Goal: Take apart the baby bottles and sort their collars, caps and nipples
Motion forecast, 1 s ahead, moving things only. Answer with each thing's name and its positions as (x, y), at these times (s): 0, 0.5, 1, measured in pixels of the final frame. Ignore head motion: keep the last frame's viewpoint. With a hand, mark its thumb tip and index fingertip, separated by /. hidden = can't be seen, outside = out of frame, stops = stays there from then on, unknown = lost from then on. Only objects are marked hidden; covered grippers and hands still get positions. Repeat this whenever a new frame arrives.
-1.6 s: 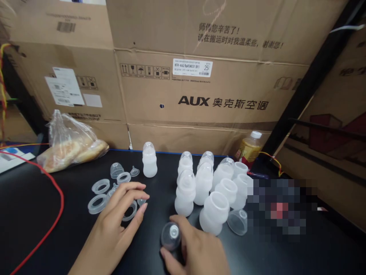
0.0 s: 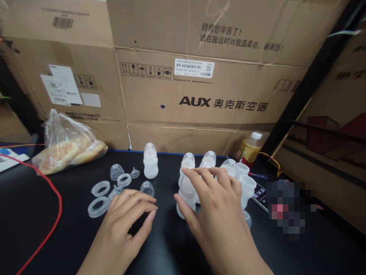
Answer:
frosted baby bottle body: (186, 202) (174, 224) (170, 232)
clear dome cap with collar: (188, 183) (165, 209) (151, 222)
clear silicone nipple: (179, 192) (164, 208) (150, 222)
left hand: (149, 211)/(155, 215) (138, 210)/(147, 209) (146, 217)/(154, 211)
right hand: (181, 192)/(182, 173) (161, 210)/(158, 191) (153, 230)/(151, 212)

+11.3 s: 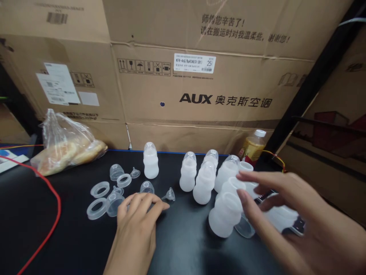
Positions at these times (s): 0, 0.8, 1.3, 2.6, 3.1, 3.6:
frosted baby bottle body: (204, 188) (202, 189) (191, 232) (221, 269) (220, 269) (219, 271)
clear cap, collar and nipple assembly: (208, 170) (207, 170) (204, 219) (178, 260) (175, 253) (175, 256)
left hand: (146, 212)/(167, 210) (190, 258)/(182, 234) (145, 218)/(161, 204) outside/(204, 243) (215, 265)/(192, 236) outside/(186, 250)
right hand: (247, 192)/(240, 179) (204, 181)/(201, 166) (199, 243)/(199, 189) outside/(204, 239) unknown

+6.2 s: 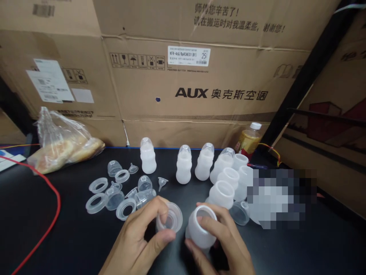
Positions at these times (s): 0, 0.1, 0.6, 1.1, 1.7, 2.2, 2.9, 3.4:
frosted baby bottle body: hidden (194, 214) (182, 191) (178, 189) stops
clear cap, collar and nipple assembly: (169, 219) (168, 217) (165, 220) (168, 224) (186, 239) (196, 249) (199, 243) (202, 244)
frosted baby bottle body: (220, 198) (218, 192) (214, 188) (214, 187) (212, 193) stops
left hand: (176, 229)/(165, 233) (177, 228)/(159, 235) (168, 222)/(160, 226) (177, 231)/(169, 204) (193, 273)/(176, 233) outside/(188, 230) (203, 265)/(196, 258) (194, 263)/(197, 253)

